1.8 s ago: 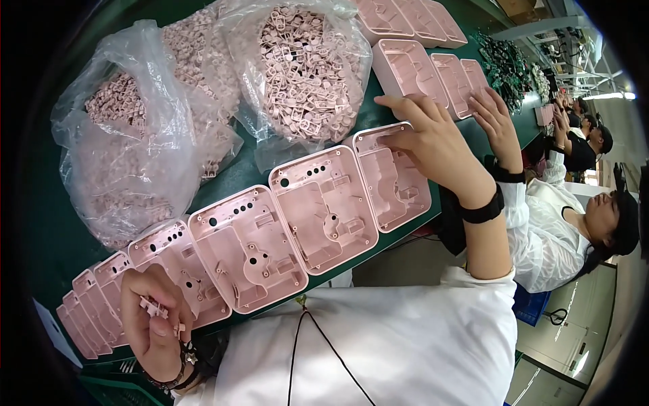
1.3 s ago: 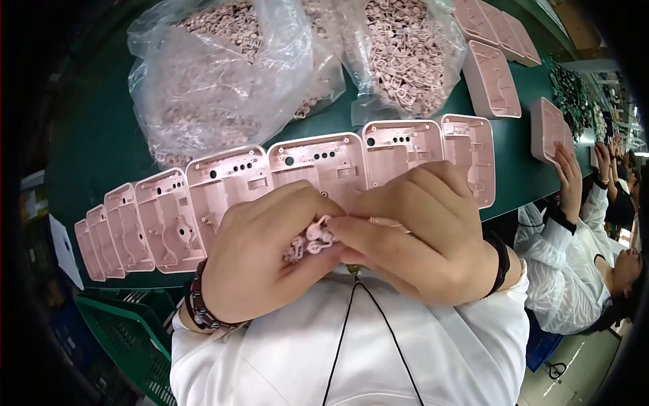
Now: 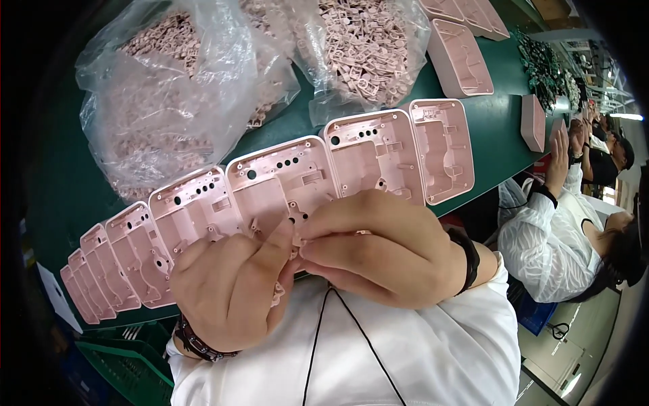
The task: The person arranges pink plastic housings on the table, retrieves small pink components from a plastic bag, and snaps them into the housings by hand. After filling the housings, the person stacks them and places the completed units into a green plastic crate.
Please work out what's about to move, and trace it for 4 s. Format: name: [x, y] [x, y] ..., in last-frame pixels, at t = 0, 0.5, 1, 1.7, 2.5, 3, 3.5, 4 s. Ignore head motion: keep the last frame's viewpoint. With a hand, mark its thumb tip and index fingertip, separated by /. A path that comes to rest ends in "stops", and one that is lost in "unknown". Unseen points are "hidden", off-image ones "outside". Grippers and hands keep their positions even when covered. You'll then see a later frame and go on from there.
handful of small pink plastic components: [277, 294] [209, 310] [135, 296] [168, 292] [222, 307] [202, 314] [153, 304] [153, 300]
small pink three-button strip: [297, 247] [402, 156] hidden hidden [328, 154] [328, 154] hidden hidden
small pink three-button strip: hidden hidden hidden hidden [253, 284] [258, 267] hidden hidden
left hand: [292, 253]/[288, 226] [251, 283]/[227, 239] [155, 285]/[125, 247] [201, 267]/[172, 260] [266, 296]/[241, 282] [255, 315]/[226, 289] [159, 326]/[162, 264] [116, 295]/[152, 219]
right hand: [318, 274]/[314, 254] [402, 178]/[415, 166] [388, 138]/[385, 132] [388, 133]/[376, 123] [279, 289]/[261, 285] [286, 275]/[279, 272] [296, 167]/[307, 161] [230, 261]/[200, 258]

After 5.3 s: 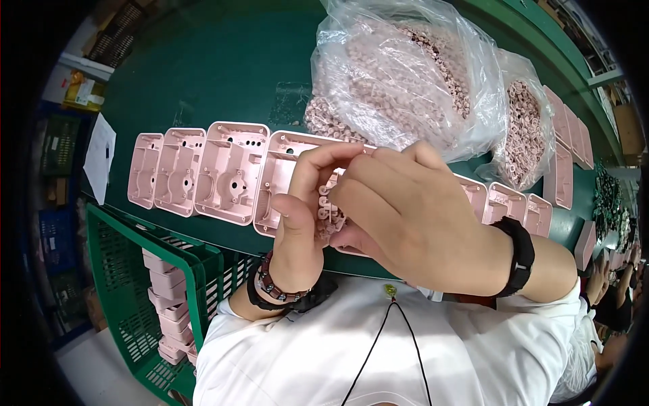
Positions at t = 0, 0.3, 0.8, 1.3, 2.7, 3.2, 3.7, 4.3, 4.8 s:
handful of small pink plastic components: [329, 211] [335, 201] [327, 218] [311, 222] hidden [251, 186] [269, 183] [281, 179] [252, 186]
small pink three-button strip: hidden hidden [357, 211] [341, 219] hidden hidden hidden hidden hidden
small pink three-button strip: hidden hidden hidden hidden hidden hidden hidden [304, 170] [274, 176]
left hand: [281, 197]/[350, 149] [320, 171]/[346, 146] [345, 195]/[358, 188] [353, 235]/[330, 215] unknown
right hand: [353, 229]/[351, 207] [351, 220]/[352, 197] [379, 226]/[377, 220] [362, 227]/[364, 210] [399, 177]/[404, 175] [403, 179]/[404, 174] [412, 172]/[402, 159] [321, 176]/[313, 156] [298, 179]/[287, 162]

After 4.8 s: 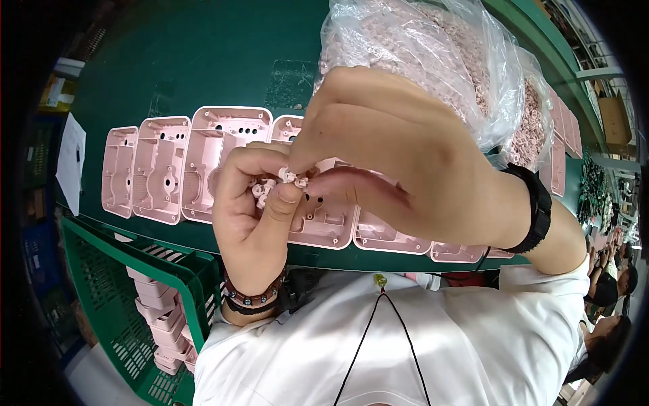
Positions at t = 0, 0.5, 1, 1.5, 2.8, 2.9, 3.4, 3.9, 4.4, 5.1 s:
handful of small pink plastic components: [264, 192] [209, 202] [173, 210] [245, 226] [246, 180] [259, 190] [208, 215] [172, 235] [168, 240] [181, 260]
small pink three-button strip: [293, 179] [305, 123] hidden hidden hidden hidden hidden hidden hidden hidden
small pink three-button strip: hidden hidden [156, 185] [250, 178] [297, 153] [304, 172] [262, 179] hidden hidden [258, 122]
left hand: [298, 186]/[291, 165] [187, 182]/[215, 158] [140, 195]/[143, 159] [203, 196]/[241, 147] [247, 183]/[237, 159] [253, 189]/[265, 172] [226, 203]/[254, 188] [140, 221]/[135, 193] [130, 232]/[128, 196] [136, 235]/[136, 199]
right hand: [325, 181]/[315, 162] [327, 124]/[336, 115] [342, 142]/[344, 139] [297, 200]/[281, 170] [317, 154]/[295, 141] [319, 176]/[298, 160] [267, 198]/[258, 180] [239, 110]/[239, 103] [253, 119]/[253, 116] [257, 98]/[248, 104]

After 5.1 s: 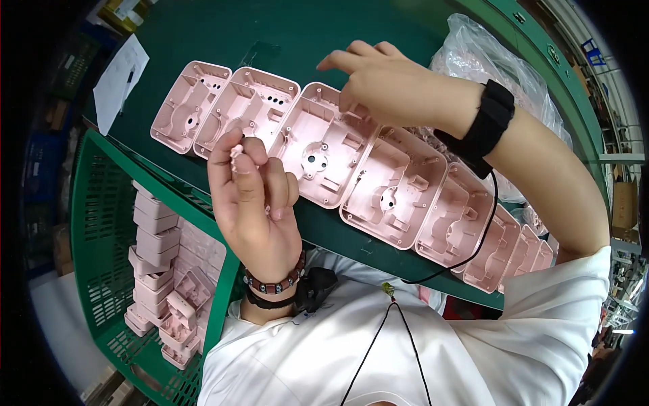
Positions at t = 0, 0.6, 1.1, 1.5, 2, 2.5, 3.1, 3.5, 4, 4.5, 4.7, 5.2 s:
handful of small pink plastic components: [268, 209] [294, 237] [305, 225] [285, 208] hidden hidden hidden hidden hidden hidden hidden hidden
small pink three-button strip: [236, 155] [322, 215] [330, 198] [312, 183] hidden hidden [266, 96] stops
small pink three-button strip: hidden hidden hidden hidden [274, 188] [280, 177] [283, 193] [296, 221] [281, 163] [240, 123] [227, 110] [202, 86]
left hand: [228, 163]/[235, 128] [335, 218]/[320, 199] [336, 210]/[334, 184] [327, 191]/[307, 165] [279, 187]/[261, 159] [284, 174]/[272, 147] [286, 195]/[291, 178] [270, 240]/[291, 203] [253, 257]/[292, 209] [324, 283]/[341, 240] [321, 276]/[339, 235] [351, 252]/[357, 230]
right hand: [362, 97]/[352, 98] [351, 222]/[344, 210] [357, 200]/[353, 183] [338, 176]/[336, 167] [283, 84]/[278, 81] [283, 87]/[276, 86] [297, 176]/[279, 162] [316, 221]/[306, 204] [292, 165]/[284, 155] [225, 78]/[222, 73] [225, 74]/[224, 70] [244, 57]/[233, 59]

